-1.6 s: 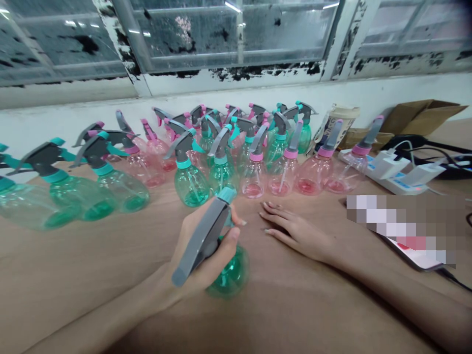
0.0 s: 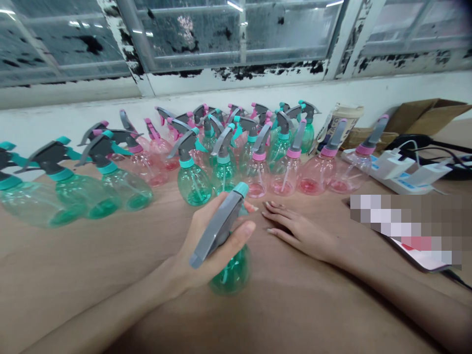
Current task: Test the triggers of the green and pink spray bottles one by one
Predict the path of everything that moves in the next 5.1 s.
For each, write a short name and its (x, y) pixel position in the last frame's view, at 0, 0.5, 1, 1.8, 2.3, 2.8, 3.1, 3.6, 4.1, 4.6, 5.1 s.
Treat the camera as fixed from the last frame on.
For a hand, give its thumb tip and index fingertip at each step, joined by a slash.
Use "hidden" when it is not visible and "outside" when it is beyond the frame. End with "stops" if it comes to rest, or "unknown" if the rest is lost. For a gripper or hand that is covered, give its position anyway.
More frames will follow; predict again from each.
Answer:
green spray bottle: (226, 246) (227, 245) (227, 244) (228, 242) (227, 242) (226, 242) (223, 245) (225, 243) (224, 251) (149, 226) (153, 186)
left hand: (249, 223)/(250, 215) (247, 225)/(258, 205) unknown

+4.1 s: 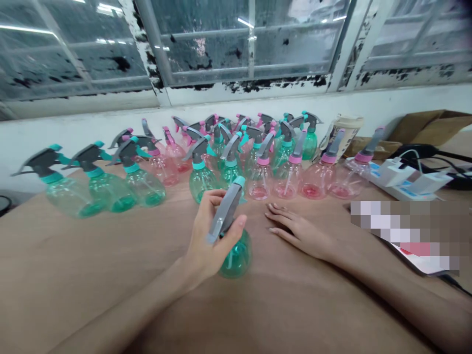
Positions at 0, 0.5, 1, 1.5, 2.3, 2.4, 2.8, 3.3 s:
green spray bottle: (232, 233) (173, 213) (173, 184) (173, 177) stops
green spray bottle: (201, 175) (201, 175) (201, 175) (201, 175) (203, 174) (203, 174) (192, 208) (189, 231)
left hand: (240, 216)/(230, 211) (179, 203)/(171, 198) (171, 170)/(168, 175) (175, 167)/(166, 164) (209, 171)/(199, 162) (208, 171)/(201, 164) (202, 206)/(185, 202) (200, 224)/(193, 208)
right hand: (273, 232)/(264, 215) (273, 233)/(265, 217) (273, 234)/(265, 216) (273, 233)/(266, 216) (272, 233)/(264, 217) (272, 233)/(264, 217) (272, 233)/(264, 218) (250, 242)/(244, 225)

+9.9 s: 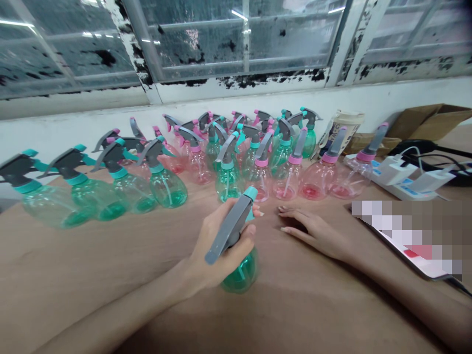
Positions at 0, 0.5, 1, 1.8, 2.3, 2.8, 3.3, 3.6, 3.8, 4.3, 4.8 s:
green spray bottle: (236, 244) (236, 244) (236, 244) (233, 244) (210, 208) (196, 187) (198, 175) stops
green spray bottle: (228, 174) (228, 174) (228, 174) (228, 174) (228, 174) (228, 174) (228, 174) (228, 174) (228, 174) (229, 179) (218, 234)
left hand: (253, 229)/(257, 218) (254, 227)/(257, 211) (253, 229)/(259, 208) (255, 226)/(253, 221) unknown

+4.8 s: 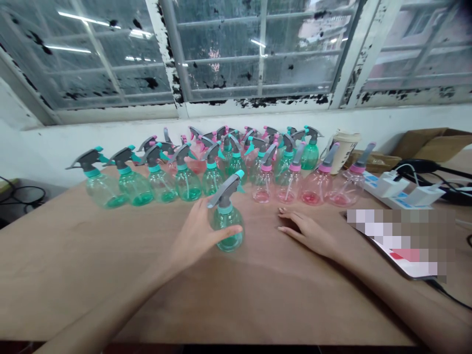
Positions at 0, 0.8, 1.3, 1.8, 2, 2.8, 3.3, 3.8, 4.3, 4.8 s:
left hand: (237, 224)/(224, 196) (252, 202)/(252, 190) (249, 196)/(243, 200) (244, 199)/(246, 193) (245, 197)/(246, 192) (245, 194)/(242, 198) (245, 198)/(244, 195) (245, 198)/(247, 190) (248, 194)/(241, 200) (246, 198)/(247, 188)
right hand: (282, 229)/(277, 217) (282, 229)/(277, 217) (282, 229)/(277, 217) (282, 230)/(278, 218) (283, 230)/(278, 216) (283, 232)/(277, 215) (279, 246)/(275, 217) stops

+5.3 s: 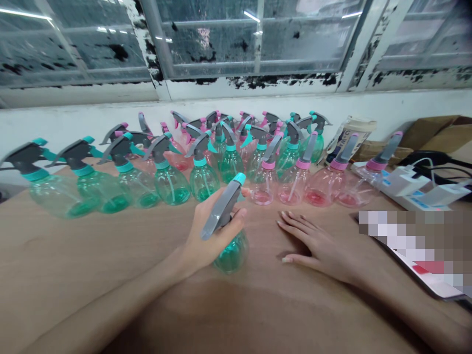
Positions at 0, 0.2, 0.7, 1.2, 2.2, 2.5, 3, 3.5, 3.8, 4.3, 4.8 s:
green spray bottle: (229, 229) (229, 229) (228, 229) (229, 228) (225, 231) (227, 230) (227, 232) (233, 202) (233, 179) stops
left hand: (245, 212)/(247, 197) (246, 212)/(247, 199) (247, 211)/(246, 202) (244, 209)/(245, 198) (247, 207)/(241, 212) (248, 212)/(243, 194) (236, 231)/(227, 202) (238, 201)/(227, 196) (240, 176)/(230, 172) (240, 177)/(224, 153) (217, 214)/(209, 191)

